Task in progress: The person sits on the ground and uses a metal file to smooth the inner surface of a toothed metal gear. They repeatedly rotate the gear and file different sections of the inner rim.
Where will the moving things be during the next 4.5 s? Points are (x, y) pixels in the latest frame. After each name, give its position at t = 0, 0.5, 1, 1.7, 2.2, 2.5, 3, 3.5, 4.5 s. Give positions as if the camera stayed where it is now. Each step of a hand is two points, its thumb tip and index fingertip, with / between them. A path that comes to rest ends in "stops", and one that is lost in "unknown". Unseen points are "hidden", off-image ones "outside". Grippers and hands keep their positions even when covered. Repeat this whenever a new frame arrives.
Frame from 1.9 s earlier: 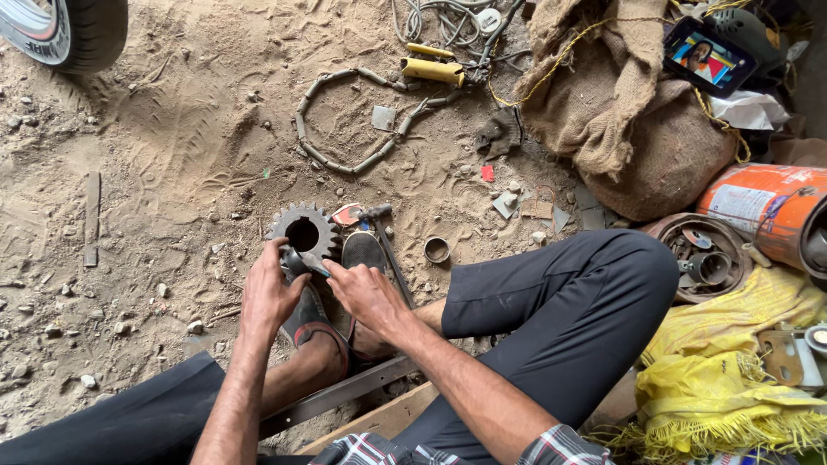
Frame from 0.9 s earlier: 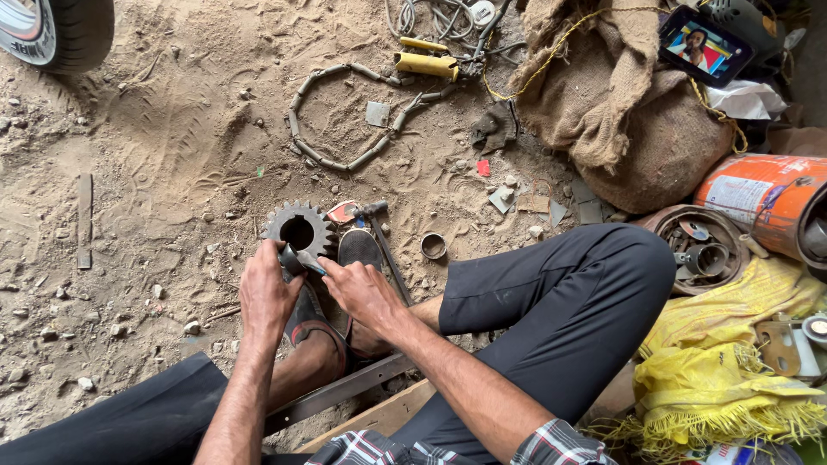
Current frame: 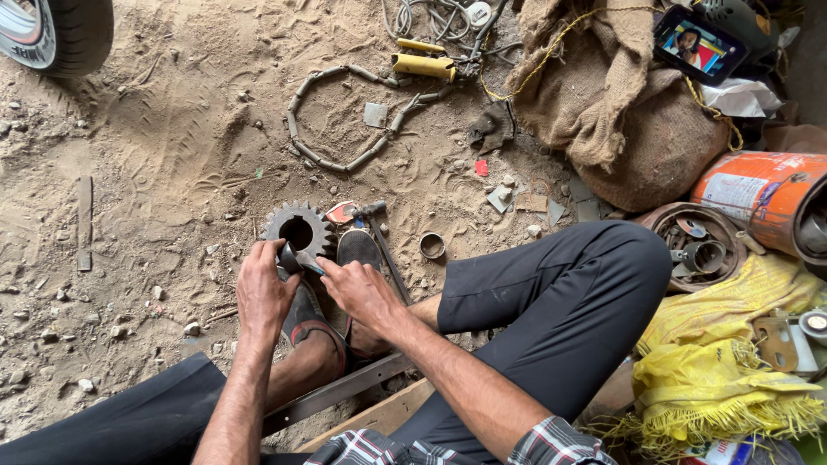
short metal ring sleeve: (288, 258) (286, 257) (286, 256) (284, 258) (282, 257) (283, 255) (284, 258) (296, 259) (306, 262)
short flat metal file: (310, 262) (309, 262) (310, 261) (306, 262) (307, 261) (307, 260) (309, 261) (336, 249) (324, 264)
left hand: (299, 276)/(281, 243) (300, 274)/(277, 243) (291, 278)/(277, 238) (295, 278)/(277, 239) (293, 275)/(275, 233) (279, 273)/(274, 238) (297, 274)/(278, 242) (306, 276)/(281, 243) (314, 282)/(296, 242)
right hand: (323, 280)/(321, 257) (324, 281)/(321, 259) (325, 280)/(323, 257) (321, 280)/(318, 256) (322, 279)/(320, 256) (321, 279)/(319, 254) (324, 280)/(320, 257) (335, 258)/(342, 252) (322, 272)/(326, 262)

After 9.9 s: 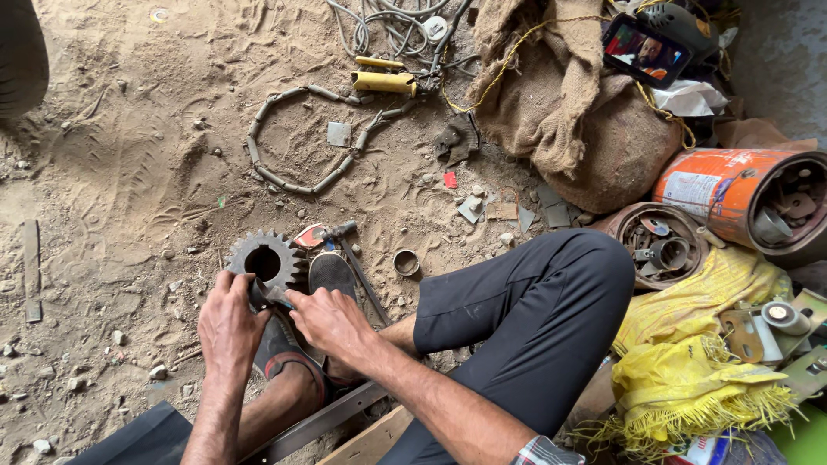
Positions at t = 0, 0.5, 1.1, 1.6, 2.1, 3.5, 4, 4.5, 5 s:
short metal ring sleeve: (257, 294) (256, 294) (251, 293) (247, 294) (245, 293) (250, 296) (254, 293) (234, 285) (221, 285)
short flat metal file: (279, 297) (280, 297) (278, 298) (277, 297) (277, 297) (277, 298) (283, 294) (286, 282) (300, 325)
left hand: (266, 313)/(248, 277) (269, 313)/(247, 280) (266, 312)/(244, 281) (264, 313)/(242, 279) (262, 313)/(238, 278) (259, 316)/(237, 280) (261, 309)/(240, 275) (256, 295)/(223, 270) (250, 296)/(216, 261)
right hand: (293, 315)/(289, 291) (293, 316)/(287, 290) (289, 317)/(285, 292) (288, 319)/(284, 293) (286, 319)/(282, 293) (285, 320)/(282, 292) (283, 312)/(279, 291) (286, 297)/(280, 278) (319, 344)/(325, 327)

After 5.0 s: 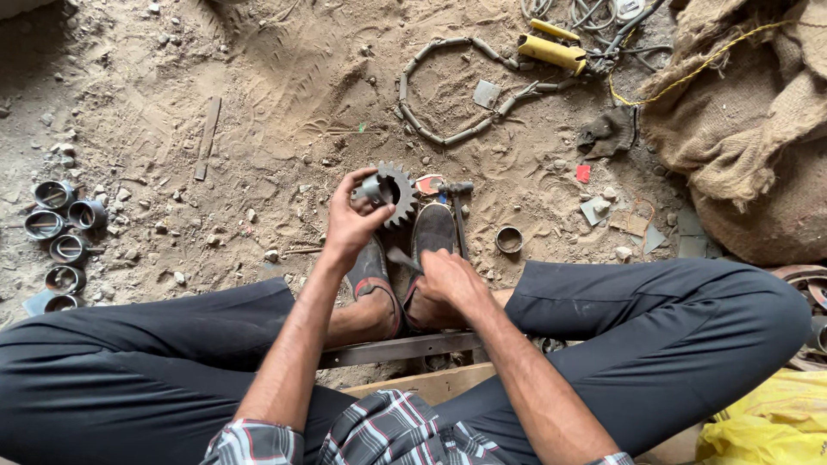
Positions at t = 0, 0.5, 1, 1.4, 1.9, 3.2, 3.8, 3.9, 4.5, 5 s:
short metal ring sleeve: (375, 191) (393, 190) (391, 189) (379, 187) (376, 193) (380, 206) stops
short flat metal file: (406, 261) (426, 283) (426, 283) (426, 283) (426, 283) hidden hidden hidden hidden hidden
small metal hammer: (460, 222) (467, 216) (470, 225) (473, 223) (491, 183) (415, 209) (410, 216) (407, 217) (408, 211) (412, 212)
left hand: (395, 209)/(377, 170) (394, 212)/(392, 160) (394, 204)/(388, 168) (386, 194)/(373, 170) (396, 199)/(370, 177) (403, 223)/(378, 195) stops
right hand: (424, 280)/(433, 268) (463, 223)/(478, 218) (471, 257)/(486, 248) (476, 253)/(488, 247) (495, 205)/(487, 213) (430, 236)/(442, 235) (423, 242)/(438, 242) (421, 244)/(438, 244) (428, 239)/(446, 248) (427, 238)/(442, 238)

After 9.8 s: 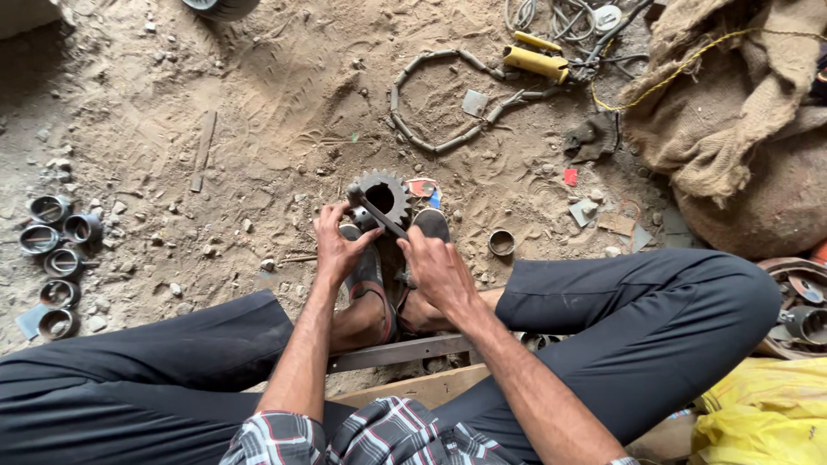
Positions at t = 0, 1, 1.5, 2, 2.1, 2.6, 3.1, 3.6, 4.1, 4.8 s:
small metal hammer: (380, 216) (388, 227) (389, 223) (391, 227) (391, 230) (389, 231) (387, 222) stops

